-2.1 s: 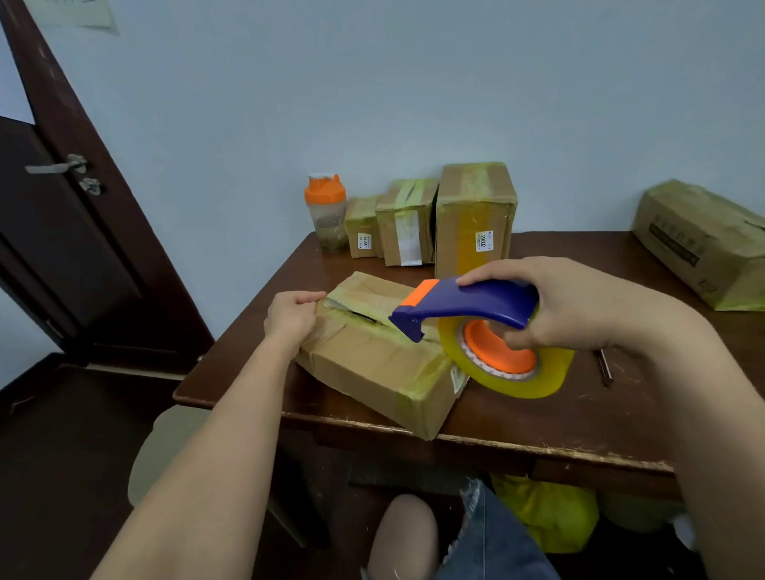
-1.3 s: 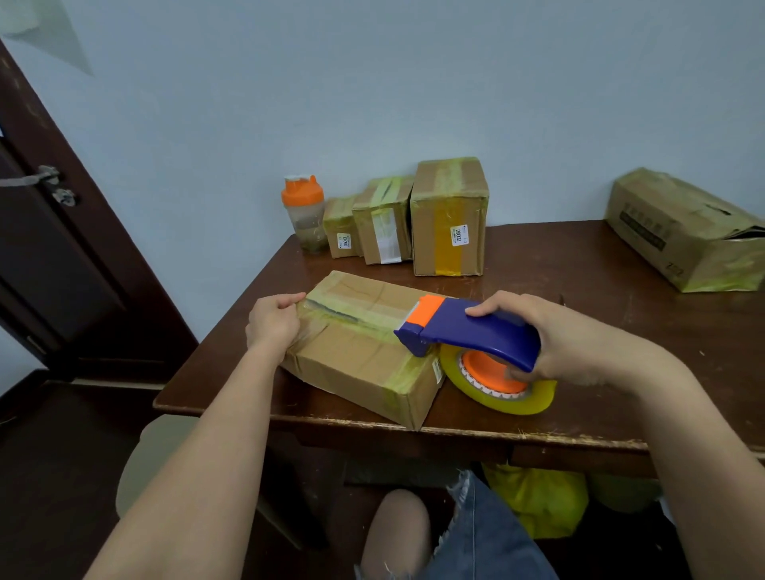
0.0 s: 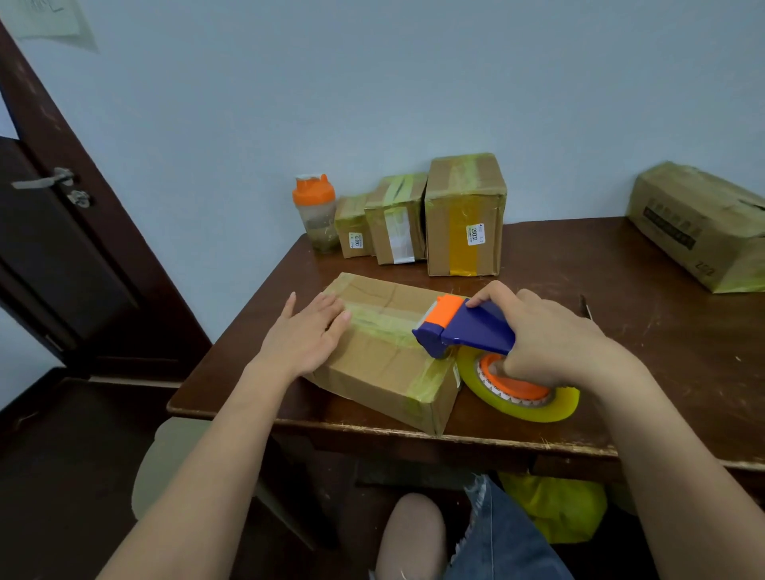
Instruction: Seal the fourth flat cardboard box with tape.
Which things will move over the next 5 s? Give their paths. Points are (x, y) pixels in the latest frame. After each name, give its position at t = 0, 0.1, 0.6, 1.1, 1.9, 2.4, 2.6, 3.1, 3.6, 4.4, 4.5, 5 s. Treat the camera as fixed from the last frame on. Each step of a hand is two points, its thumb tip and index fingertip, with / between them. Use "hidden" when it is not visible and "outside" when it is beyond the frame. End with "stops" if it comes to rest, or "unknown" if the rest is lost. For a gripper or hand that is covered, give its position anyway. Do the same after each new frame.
flat cardboard box: (382, 343) (377, 344) (375, 344) (365, 336) (360, 341) (349, 324) (349, 321) (358, 319) (356, 317) (332, 300) stops
blue and orange tape dispenser with yellow tape roll: (498, 354) (499, 355) (497, 355) (497, 354) (499, 353) (471, 342) (479, 345) (528, 359) (523, 359) (462, 340) (463, 340) (486, 347)
left hand: (344, 310)/(343, 298) (353, 317)/(350, 300) (366, 326)/(365, 308) (397, 341)/(403, 316) (461, 402)/(440, 334) (409, 365)/(409, 316) (408, 361)/(409, 310) (409, 361)/(403, 307) (427, 356)/(424, 297) (388, 327)/(397, 286) stops
right hand: (484, 369)/(466, 299) (484, 369)/(465, 299) (483, 368)/(465, 299) (481, 368)/(465, 299) (497, 362)/(461, 302) (482, 361)/(441, 295) (488, 370)/(448, 297) (538, 381)/(495, 306) (528, 372)/(488, 305) (450, 343)/(437, 287) (451, 340)/(437, 288) (474, 352)/(456, 302)

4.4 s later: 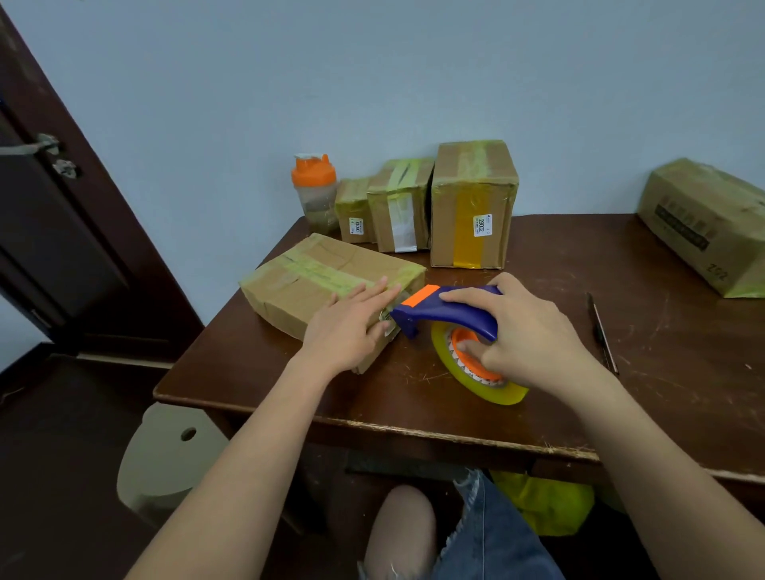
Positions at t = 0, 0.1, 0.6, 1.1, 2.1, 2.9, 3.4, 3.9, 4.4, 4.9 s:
flat cardboard box: (330, 288) (331, 288) (335, 288) (332, 286) (329, 287) (301, 315) (304, 315) (297, 324) (307, 336) (303, 333)
blue and orange tape dispenser with yellow tape roll: (466, 336) (467, 336) (492, 345) (468, 337) (502, 344) (513, 341) stops
left hand: (388, 319)/(399, 276) (387, 316)/(399, 277) (388, 314)/(401, 280) (387, 308)/(400, 280) (387, 320)/(400, 278) (360, 350)/(361, 294) (358, 344)/(348, 302) (359, 330)/(348, 293) (223, 310)/(211, 333) (301, 309)/(213, 302)
right hand: (454, 339)/(443, 280) (455, 336)/(443, 281) (480, 351)/(463, 297) (443, 319)/(418, 305) (470, 333)/(454, 308) (395, 320)/(384, 336) (390, 332)/(378, 349) (388, 348)/(401, 336) (349, 306)/(398, 294) (299, 320)/(383, 275)

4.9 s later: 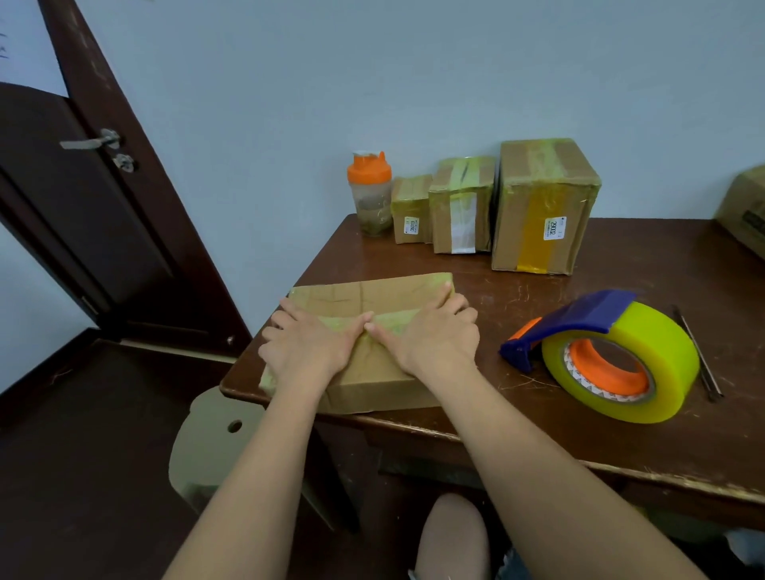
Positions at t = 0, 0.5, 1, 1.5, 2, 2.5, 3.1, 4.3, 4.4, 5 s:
flat cardboard box: (371, 335) (362, 336) (370, 338) (367, 340) (367, 338) (405, 325) (447, 318) (442, 301) (441, 302) (469, 317)
blue and orange tape dispenser with yellow tape roll: (605, 354) (605, 354) (605, 354) (605, 354) (605, 354) (605, 354) (591, 354) (581, 359) (584, 359) (663, 339)
left hand: (370, 310)/(279, 299) (341, 302)/(267, 307) (325, 305)/(293, 336) (300, 307)/(315, 333) (300, 298)/(280, 288) (404, 333)/(359, 301) (413, 311)/(409, 308) (460, 328)/(450, 305) (456, 334)/(451, 306) (483, 350)/(477, 319)
right hand: (370, 321)/(455, 278) (374, 308)/(460, 277) (413, 298)/(449, 304) (419, 289)/(441, 294) (438, 311)/(440, 263) (464, 333)/(459, 313) (532, 306)/(534, 281) (569, 360)/(549, 318) (579, 344)/(551, 319) (663, 308)/(591, 270)

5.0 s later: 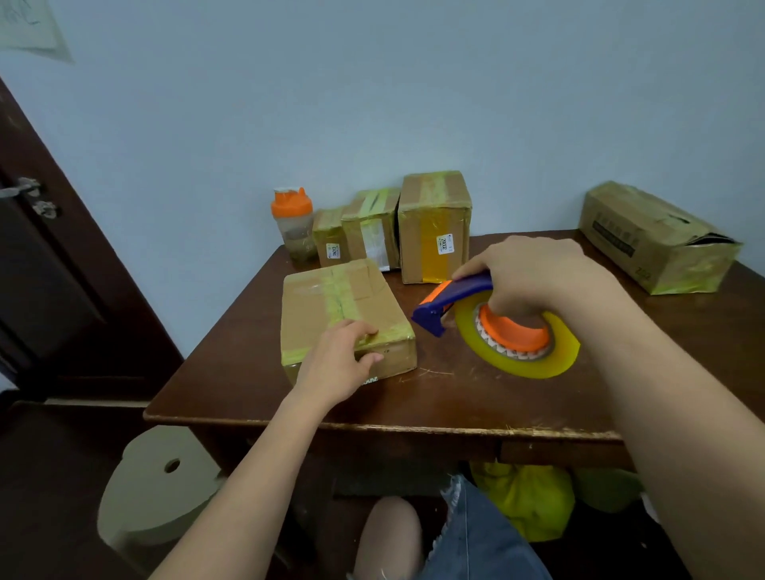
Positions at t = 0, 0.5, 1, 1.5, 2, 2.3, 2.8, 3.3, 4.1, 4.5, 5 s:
flat cardboard box: (345, 316) (312, 319) stops
blue and orange tape dispenser with yellow tape roll: (500, 319) (438, 316) (415, 329) (425, 333) (432, 311) (432, 288) (410, 308) (428, 315) (425, 330) (429, 333) (442, 323)
left hand: (380, 348)/(376, 323) (343, 304)/(372, 316) (337, 330)/(342, 328) (259, 326)/(267, 324) (275, 325)/(267, 318) (279, 312)/(264, 305) (275, 318)/(268, 312) (240, 321)/(235, 317) (228, 343)/(221, 341) (219, 347)/(211, 342) (228, 350)/(223, 347)
right hand: (486, 294)/(441, 272) (443, 290)/(378, 262) (419, 316)/(364, 281) (425, 323)/(378, 283) (444, 294)/(383, 264) (446, 270)/(384, 241) (416, 298)/(360, 269) (435, 305)/(375, 275) (431, 325)/(378, 289) (442, 326)/(384, 289) (435, 315)/(392, 283)

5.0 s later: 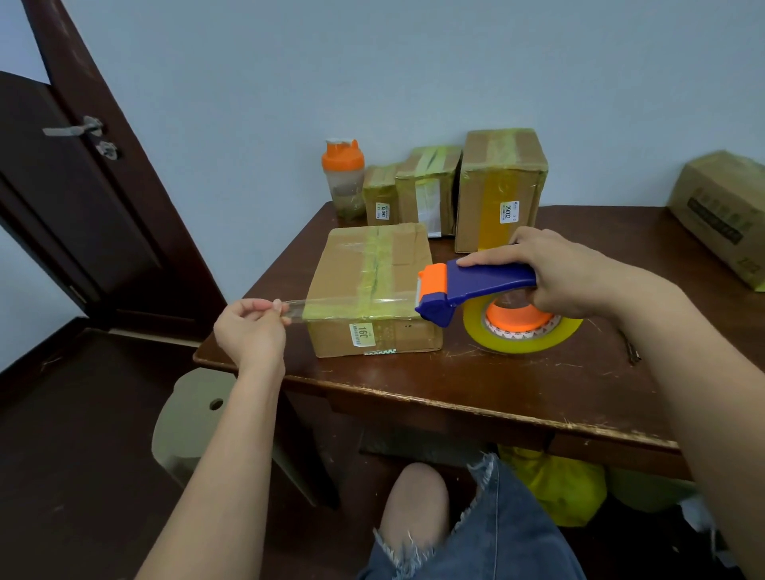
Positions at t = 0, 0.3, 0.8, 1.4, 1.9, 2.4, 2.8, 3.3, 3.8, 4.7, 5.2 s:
flat cardboard box: (373, 285) (373, 285) (373, 285) (373, 285) (376, 278) (374, 282) (370, 276) (363, 267) (367, 266) (383, 265) (377, 262)
blue and orange tape dispenser with yellow tape roll: (504, 300) (502, 301) (498, 309) (500, 310) (500, 309) (501, 311) (479, 315) (463, 315) (468, 316) (542, 328) (531, 326)
left hand: (274, 305)/(270, 301) (276, 306)/(270, 302) (299, 324)/(299, 316) (294, 320)/(278, 297) (327, 334)/(328, 292) (367, 338)/(376, 288) (337, 338)/(365, 300) (368, 336)/(388, 292) (396, 327)/(389, 294) (420, 326)/(410, 289) (410, 320)/(411, 293)
right hand: (497, 291)/(455, 250) (505, 288)/(452, 253) (523, 300)/(459, 258) (520, 299)/(458, 258) (520, 298)/(458, 259) (523, 297)/(457, 258) (496, 304)/(436, 262) (467, 319)/(431, 262) (482, 329)/(435, 264) (539, 326)/(482, 277) (529, 314)/(465, 279)

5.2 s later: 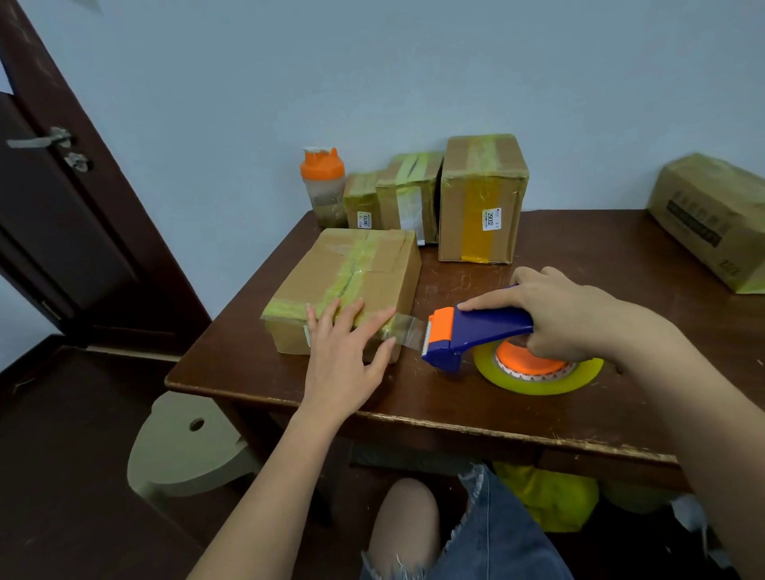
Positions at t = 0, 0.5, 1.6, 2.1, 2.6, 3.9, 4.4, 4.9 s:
flat cardboard box: (345, 287) (344, 286) (335, 299) (339, 300) (340, 299) (336, 295) stops
blue and orange tape dispenser with yellow tape roll: (515, 342) (503, 340) (533, 337) stops
left hand: (392, 335)/(393, 307) (391, 330)/(392, 306) (398, 343)/(379, 284) (278, 317)/(271, 301) (272, 322)/(282, 309) (313, 336)/(309, 321) (312, 331)/(312, 324) (301, 336)/(298, 321)
right hand: (513, 327)/(448, 292) (486, 310)/(423, 307) (486, 372)/(449, 288) (424, 333)/(434, 310) (415, 331)/(423, 316) (330, 334)/(338, 320) (332, 323)/(337, 323) (360, 330)/(357, 312)

